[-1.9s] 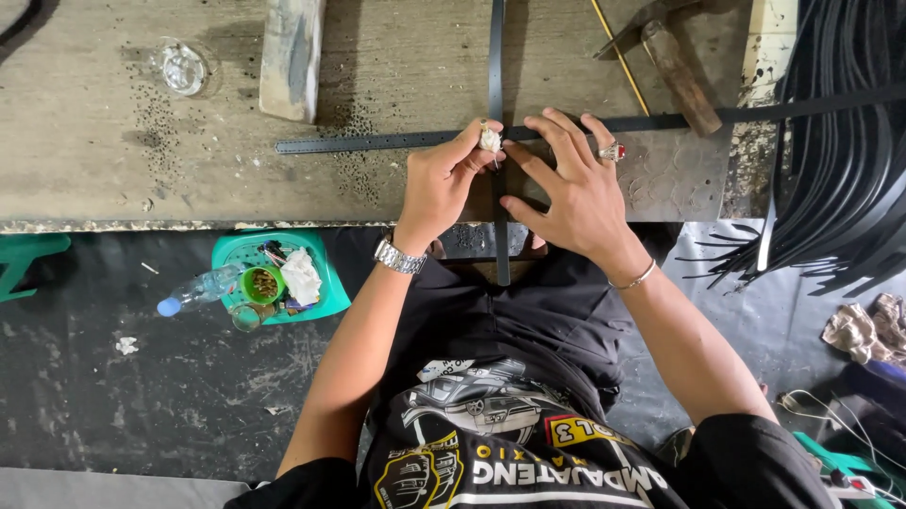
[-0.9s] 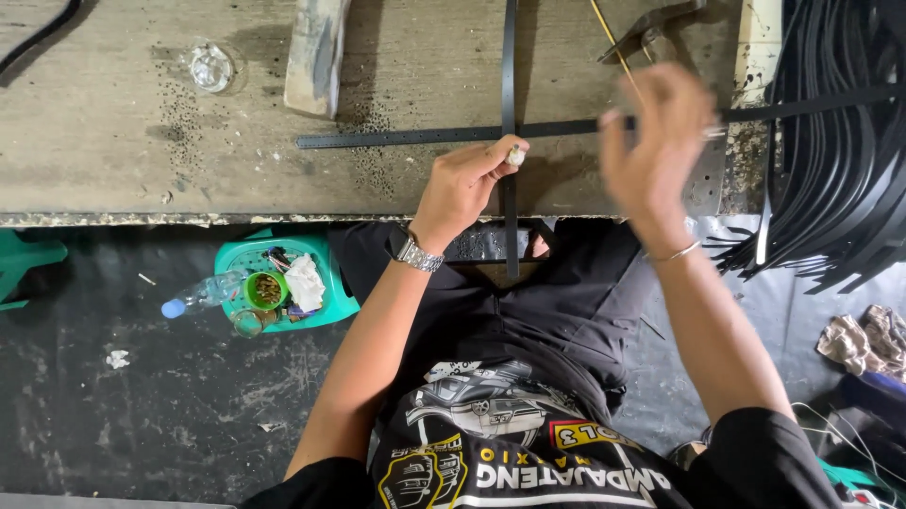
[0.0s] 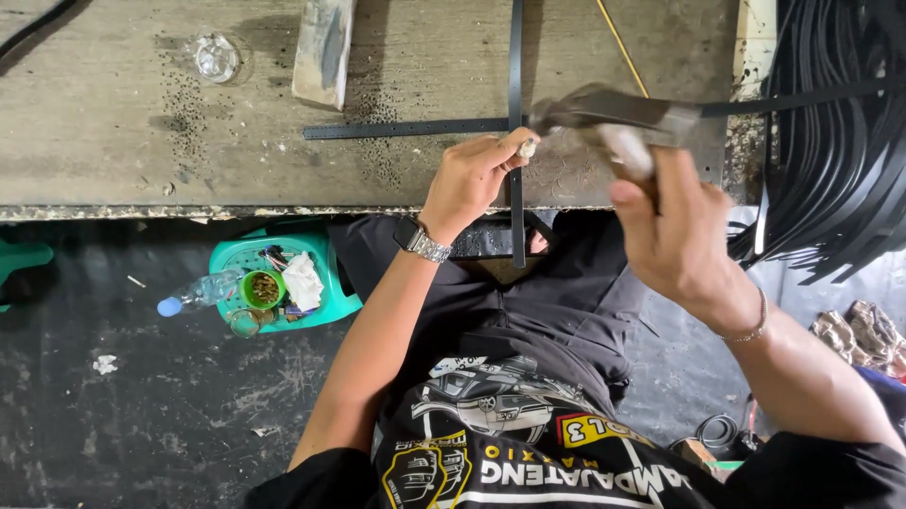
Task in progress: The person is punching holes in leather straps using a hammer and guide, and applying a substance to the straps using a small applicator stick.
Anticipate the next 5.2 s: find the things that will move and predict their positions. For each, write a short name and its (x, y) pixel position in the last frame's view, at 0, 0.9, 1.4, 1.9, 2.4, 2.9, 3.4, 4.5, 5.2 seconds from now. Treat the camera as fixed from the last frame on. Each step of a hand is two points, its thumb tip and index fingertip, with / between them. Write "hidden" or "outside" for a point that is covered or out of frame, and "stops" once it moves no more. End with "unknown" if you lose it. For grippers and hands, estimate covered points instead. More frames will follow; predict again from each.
claw hammer with wooden handle: (626, 141) (694, 37) (694, 37) (694, 37) (694, 37) (694, 37) (694, 37) (694, 37) (693, 48)
metal hole punch with white wrapped top: (527, 150) (518, 148) (492, 115) (495, 116) (504, 132) (505, 135) (511, 134) (523, 147) (525, 153)
left hand: (525, 152)/(536, 128) (511, 157)/(524, 125) (499, 122)/(490, 91) (503, 125)/(496, 92) (503, 143)/(504, 105) (502, 148)/(504, 109) (516, 137)/(520, 110) (520, 154)/(531, 128) (516, 164)/(535, 138)
right hand: (609, 181)/(628, 166) (543, 159)/(543, 116) (522, 186)/(523, 137) (510, 189)/(530, 140) (513, 190)/(526, 145) (514, 193)/(525, 145) (509, 191)/(526, 144) (538, 165)/(557, 124) (688, 96)/(711, 112)

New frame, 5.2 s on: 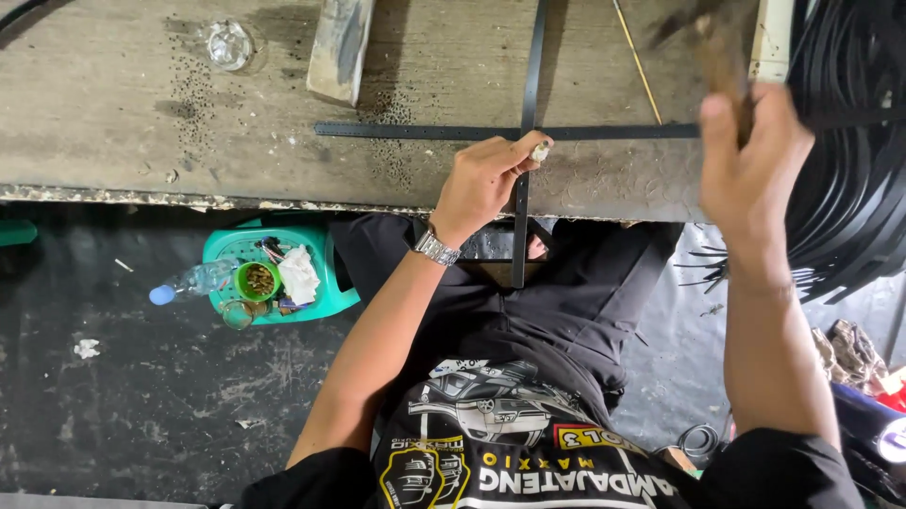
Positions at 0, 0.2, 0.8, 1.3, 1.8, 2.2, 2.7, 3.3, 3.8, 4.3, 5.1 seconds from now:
claw hammer with wooden handle: (722, 59) (614, 147) (625, 139) (699, 56) (758, 58) (758, 58) (758, 58) (758, 58) (758, 58) (758, 58) (586, 172)
metal hole punch with white wrapped top: (539, 153) (539, 156) (533, 157) (530, 154) (521, 151) (504, 126) (498, 124) (514, 141) (526, 150) (534, 150) (524, 164)
left hand: (529, 163)/(552, 138) (527, 165)/(548, 132) (533, 161)/(546, 140) (531, 158)/(541, 139) (522, 149)/(531, 129) (505, 134)/(506, 105) (503, 134)/(502, 107) (513, 153)/(517, 118) (521, 159)/(535, 129) (526, 159)/(547, 132) (523, 160)/(539, 140)
right hand: (708, 106)/(728, 123) (628, 195)/(654, 180) (622, 173)/(640, 171) (681, 99)/(703, 62) (523, 179)/(528, 133) (525, 193)/(533, 150) (527, 200)/(536, 151) (526, 201)/(537, 153) (525, 203)/(540, 159) (668, 101)/(701, 59) (582, 199)/(609, 191)

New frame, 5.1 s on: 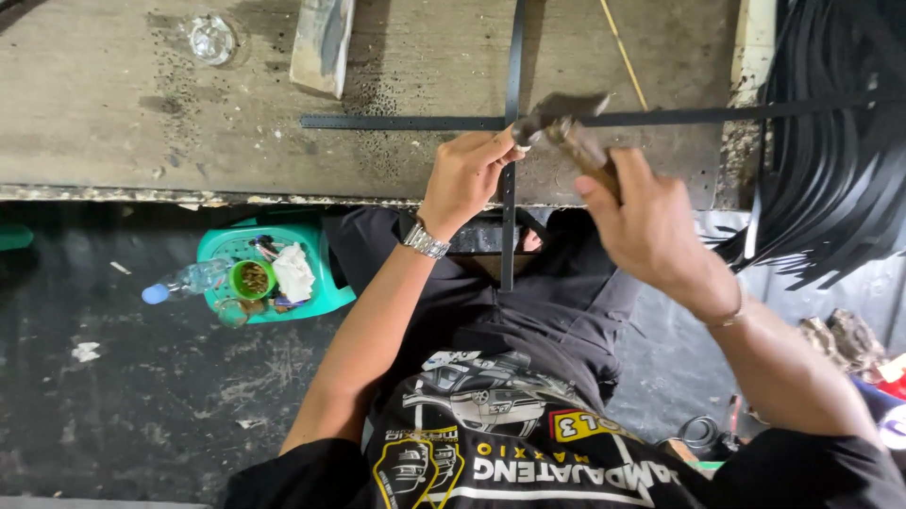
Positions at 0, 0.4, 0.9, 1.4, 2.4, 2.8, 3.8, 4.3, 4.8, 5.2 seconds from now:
claw hammer with wooden handle: (575, 141) (597, 146) (694, 35) (705, 44) (705, 44) (705, 44) (705, 44) (722, 39) (590, 142) (716, 43)
metal hole punch with white wrapped top: (520, 146) (526, 146) (519, 140) (477, 108) (504, 119) (506, 122) (518, 134) stops
left hand: (519, 143)/(533, 120) (522, 147)/(534, 125) (517, 151)/(532, 122) (474, 110)/(481, 86) (505, 122)/(515, 99) (507, 125)/(518, 100) (512, 141)/(529, 115) (509, 148)/(527, 120) stops
right hand: (578, 177)/(605, 168) (581, 175)/(607, 174) (660, 92)/(669, 54) (507, 180)/(516, 137) (507, 182)/(523, 153) (509, 182)/(523, 152) (584, 136)/(594, 107) (694, 77)/(722, 82) (575, 182)/(606, 173) (685, 78)/(718, 63)

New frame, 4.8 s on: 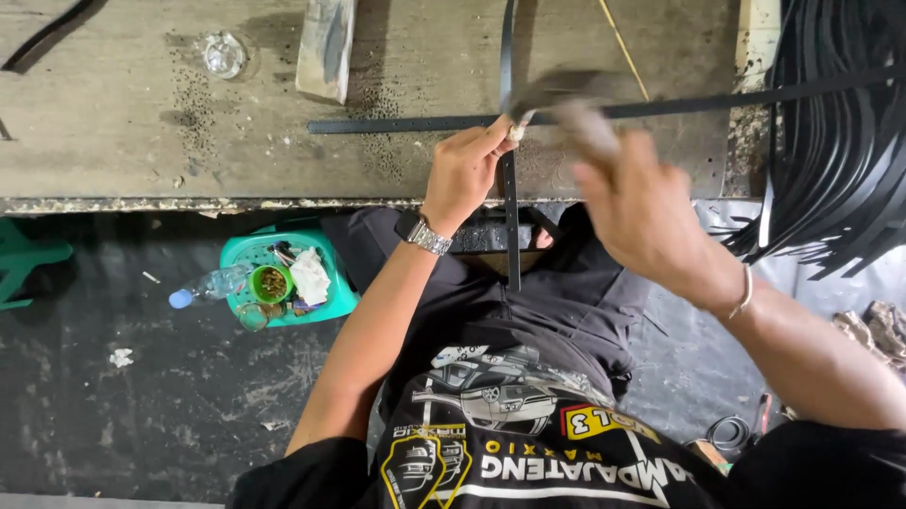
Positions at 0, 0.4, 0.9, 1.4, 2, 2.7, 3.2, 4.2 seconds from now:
claw hammer with wooden handle: (585, 124) (708, 29) (692, 23) (692, 23) (692, 23) (692, 23) (692, 23) (575, 102)
metal hole punch with white wrapped top: (515, 133) (515, 129) (484, 100) (479, 94) (492, 110) (499, 112) (509, 126) (515, 125)
left hand: (512, 135)/(522, 108) (509, 141)/(523, 110) (485, 114)/(479, 77) (485, 105)/(479, 73) (491, 126)/(488, 84) (495, 128)/(496, 90) (504, 127)/(521, 107) (506, 129)/(519, 108)
right hand: (574, 170)/(605, 161) (682, 68)/(714, 51) (514, 169)/(515, 116) (510, 176)/(513, 130) (515, 179)/(513, 130) (519, 182)/(518, 136) (655, 69)/(700, 32) (567, 138)/(596, 135)

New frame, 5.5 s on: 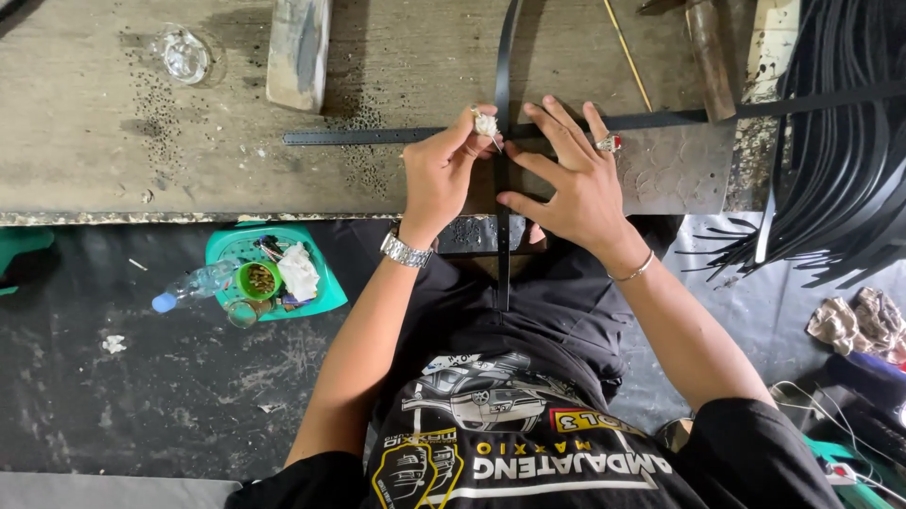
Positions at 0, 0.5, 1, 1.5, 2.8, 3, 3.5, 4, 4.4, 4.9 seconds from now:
claw hammer with wooden handle: (706, 48) (706, 48) (706, 48) (715, 12) (687, 34) (693, 42) stops
metal hole punch with white wrapped top: (487, 129) (492, 131) (505, 138) (511, 142) (508, 145) (505, 146) (452, 113) (490, 125) stops
left hand: (486, 132)/(492, 103) (488, 131)/(502, 106) (505, 139)/(520, 119) (501, 154)/(523, 126) (505, 153)/(519, 125) (506, 153)/(517, 129) (448, 118)/(449, 83) (489, 129)/(494, 97) stops
right hand: (492, 192)/(510, 152) (495, 189)/(512, 153) (554, 146)/(559, 141) (709, 47)/(742, 14) (677, 90)/(697, 34) (546, 151)/(552, 98) (498, 181)/(509, 132) (499, 192)/(509, 146) stops

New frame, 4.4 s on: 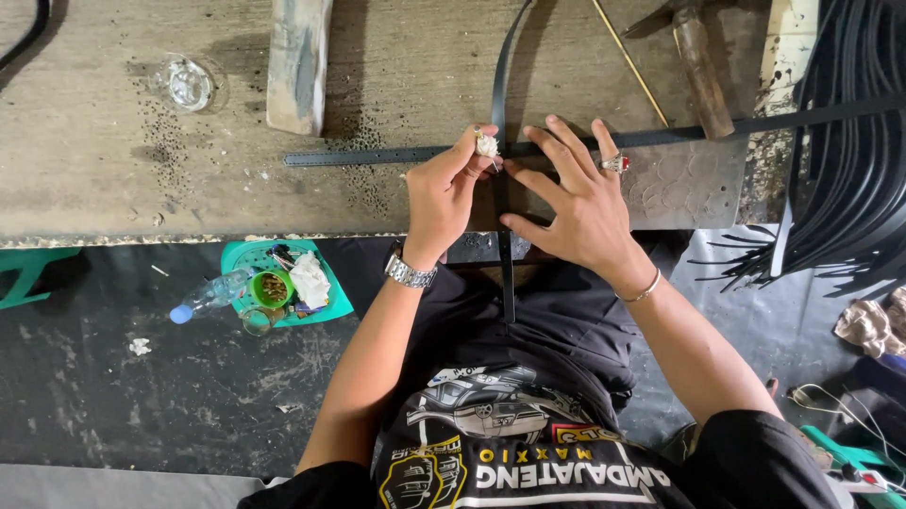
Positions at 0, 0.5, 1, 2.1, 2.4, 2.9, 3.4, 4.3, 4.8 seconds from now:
claw hammer with wooden handle: (697, 59) (697, 59) (697, 59) (697, 59) (700, 44) (564, 186) (570, 174) (681, 59) (681, 59)
metal hole punch with white wrapped top: (487, 148) (489, 150) (491, 154) (506, 169) (503, 176) (504, 172) (504, 166) (499, 167) (471, 143)
left hand: (488, 151)/(493, 119) (490, 152)/(492, 120) (490, 153)/(494, 125) (501, 174)/(516, 153) (501, 174)/(513, 159) (496, 170)/(509, 149) (498, 166)/(505, 144) (502, 169)/(506, 147) (469, 147)/(473, 118)
right hand: (498, 210)/(508, 167) (499, 212)/(510, 169) (500, 214)/(511, 173) (635, 111)/(704, 63) (691, 78)/(725, 64) (571, 217)/(598, 199) (573, 210)/(604, 212) (491, 199)/(503, 145) (487, 214)/(502, 159)

